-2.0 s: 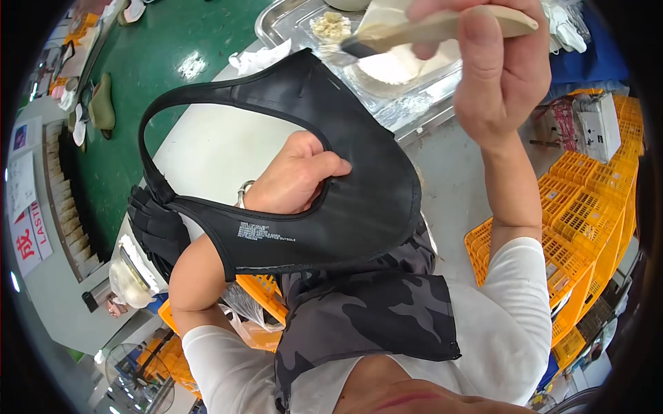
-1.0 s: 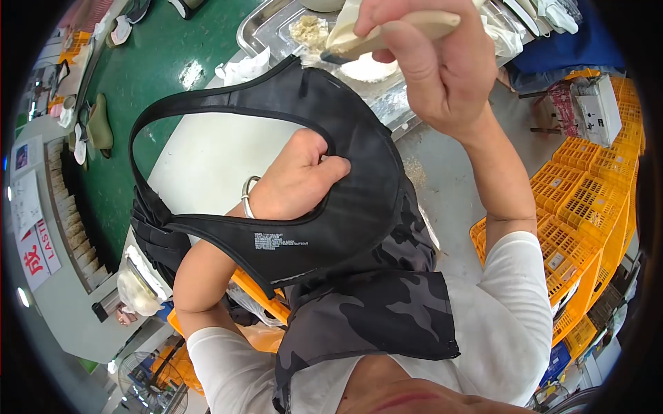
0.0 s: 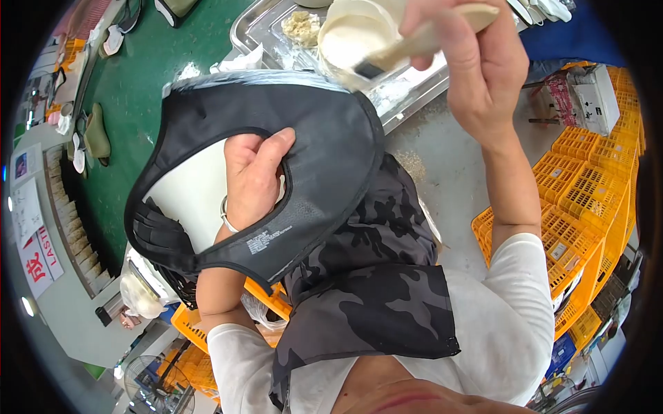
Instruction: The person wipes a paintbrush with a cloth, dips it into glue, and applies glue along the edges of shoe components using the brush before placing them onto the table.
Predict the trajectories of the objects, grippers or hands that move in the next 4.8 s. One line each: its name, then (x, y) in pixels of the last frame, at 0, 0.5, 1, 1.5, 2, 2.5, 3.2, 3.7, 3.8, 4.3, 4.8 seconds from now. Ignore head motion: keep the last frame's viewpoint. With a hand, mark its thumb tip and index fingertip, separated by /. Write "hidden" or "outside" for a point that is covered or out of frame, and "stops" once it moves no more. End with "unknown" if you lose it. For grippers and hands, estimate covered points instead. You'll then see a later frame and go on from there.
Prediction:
wooden-handled glue brush: (420, 43) (418, 67) (410, 79) (402, 71) (396, 96) (383, 97) outside outside outside outside outside
black slingback shoe upper: (321, 140) (276, 103) (271, 88) (243, 65) (235, 54) (228, 54) (188, 78) (194, 94) (190, 97) (125, 102) (106, 123)
left hand: (288, 129)/(293, 142) (260, 136)/(270, 146) (274, 117)/(285, 97) (236, 91)/(253, 62) (216, 75)/(228, 52) (208, 77)/(217, 55) (160, 111)/(180, 124) (175, 162)/(182, 151) (176, 192)/(181, 177) (98, 182)/(96, 166) (116, 247)/(111, 237)
right hand: (430, 15)/(424, 10) (461, 55)/(447, 34) (450, 69)/(441, 43) (448, 44)/(445, 30) (420, 78)/(441, 57) (391, 93)/(414, 79) unknown

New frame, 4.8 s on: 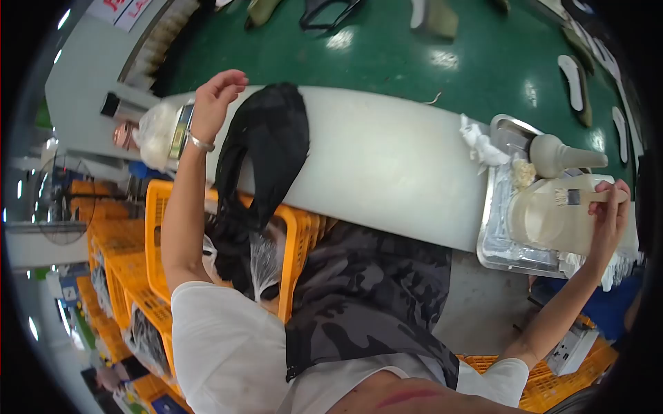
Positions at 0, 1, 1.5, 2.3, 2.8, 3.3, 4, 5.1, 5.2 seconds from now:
wooden-handled glue brush: (590, 197) (560, 234) (551, 229) (567, 249) (570, 267) (565, 279) (564, 288) (548, 285) (544, 289)
black slingback shoe upper: hidden (218, 125) (445, 267) (480, 285) (487, 281) (502, 257) (520, 234) (537, 188) (537, 189)
left hand: (235, 87)/(242, 75) (190, 149)/(204, 141) (430, 252)/(425, 254) (479, 274)/(476, 275) (488, 267)/(482, 269) (497, 249)/(494, 251) (509, 253)/(512, 241) (530, 201)/(534, 198) (529, 199)/(534, 195)
right hand: (615, 190)/(611, 180) (567, 245)/(573, 238) (561, 233)/(562, 226) (578, 250)/(581, 242) (579, 278)/(582, 264) (577, 278)/(575, 270) (571, 300)/(574, 288) (556, 283)/(562, 282) (551, 286)/(558, 286)

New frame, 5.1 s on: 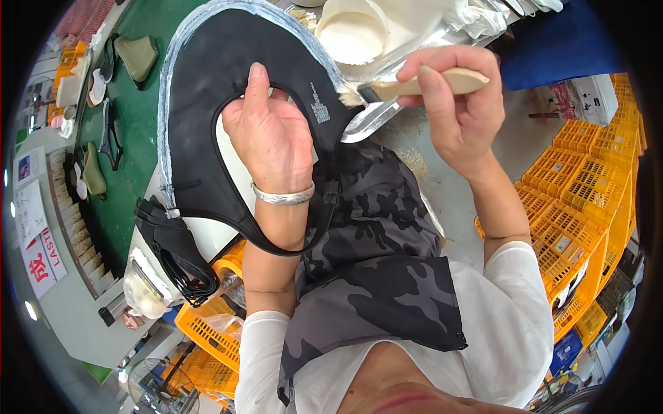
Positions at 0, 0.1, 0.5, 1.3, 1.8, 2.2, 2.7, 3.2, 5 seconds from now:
wooden-handled glue brush: (412, 88) (419, 98) (397, 91) (343, 16) (380, 40) outside outside outside hidden
black slingback shoe upper: (243, 50) (250, 47) (248, 53) (216, 37) (216, 34) (217, 52) (219, 56) (241, 58) (159, 38)
left hand: (258, 65)/(259, 55) (260, 63)/(260, 52) (249, 66)/(254, 53) (198, 40)/(198, 38) (201, 36)/(198, 36) (202, 55)/(200, 58) (206, 66)/(211, 71) (202, 163)/(210, 151) (182, 112)/(181, 115)
right hand: (421, 71)/(433, 56) (425, 81)/(437, 68) (397, 81)/(409, 69) (355, 3)/outside (386, 24)/(399, 11) unknown

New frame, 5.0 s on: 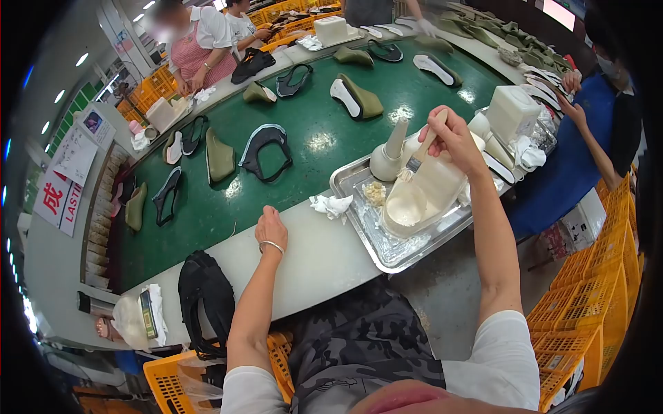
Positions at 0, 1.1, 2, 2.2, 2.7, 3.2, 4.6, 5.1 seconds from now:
wooden-handled glue brush: hidden (424, 149) (425, 145) (425, 145) (424, 146) (424, 149) (437, 132) (387, 218)
black slingback shoe upper: hidden hidden hidden hidden hidden hidden (198, 311) (324, 300)
left hand: (276, 213)/(273, 215) (279, 213)/(277, 217) outside/(582, 295) outside/(586, 317) outside/(571, 360) outside/(417, 375) (188, 303)/(182, 297) (300, 293)/(303, 273)

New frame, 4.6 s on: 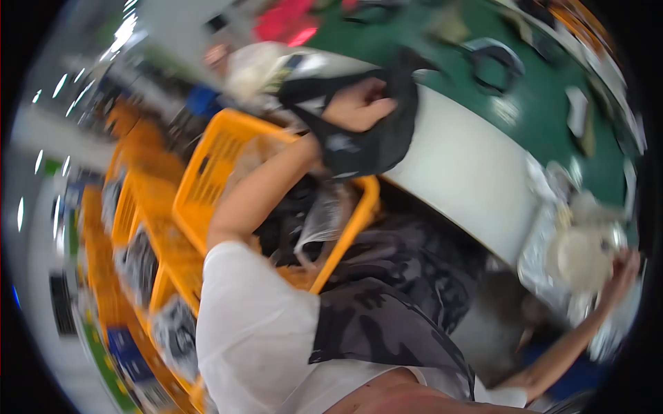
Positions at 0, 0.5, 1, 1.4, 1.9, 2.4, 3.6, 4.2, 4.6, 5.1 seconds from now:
wooden-handled glue brush: (617, 252) (575, 257) (587, 268) (588, 271) (582, 277) (591, 293) (575, 309) (572, 310) (577, 303) (561, 310)
black slingback shoe upper: (392, 124) (502, 251) (512, 273) (517, 284) (515, 290) (527, 291) (560, 255) (568, 241) (571, 227) (571, 216)
left hand: (394, 108)/(388, 95) (501, 226)/(512, 212) (524, 247)/(527, 247) (530, 262)/(532, 260) (527, 266)/(532, 262) (537, 268)/(545, 263) (554, 255)/(558, 243) (560, 243)/(560, 246) (565, 227)/(563, 233) (563, 215)/(564, 220)
right hand: (623, 260)/(627, 249) (574, 258)/(577, 252) (596, 281)/(595, 273) (587, 273)/(595, 268) (583, 276)/(586, 271) (597, 303)/(597, 295) (583, 319)/(585, 309) (579, 317)/(579, 311) (584, 315)/(586, 308) (563, 312)/(567, 311)

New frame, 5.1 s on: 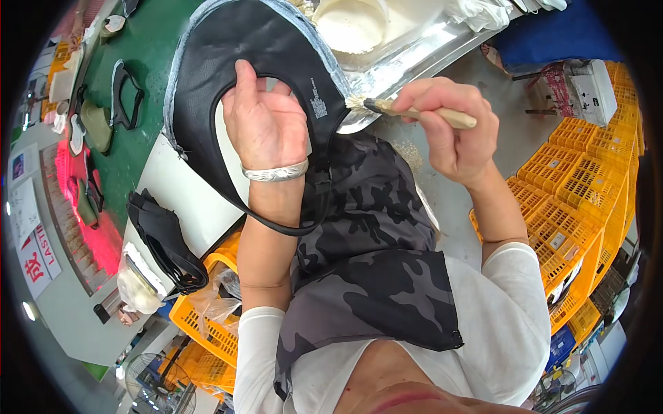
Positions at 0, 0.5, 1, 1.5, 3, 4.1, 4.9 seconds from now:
wooden-handled glue brush: (412, 111) (400, 94) (371, 44) hidden outside outside outside
black slingback shoe upper: (247, 39) (235, 43) (227, 51) (209, 78) hidden outside outside
left hand: (238, 64)/(253, 54) (227, 67)/(242, 58) (234, 79)/(246, 73) (235, 96)/(254, 76) outside (210, 52)/(209, 60) (211, 51)/(211, 60)
right hand: (422, 103)/(425, 91) (397, 92)/(409, 77) (370, 30)/(381, 16) unknown

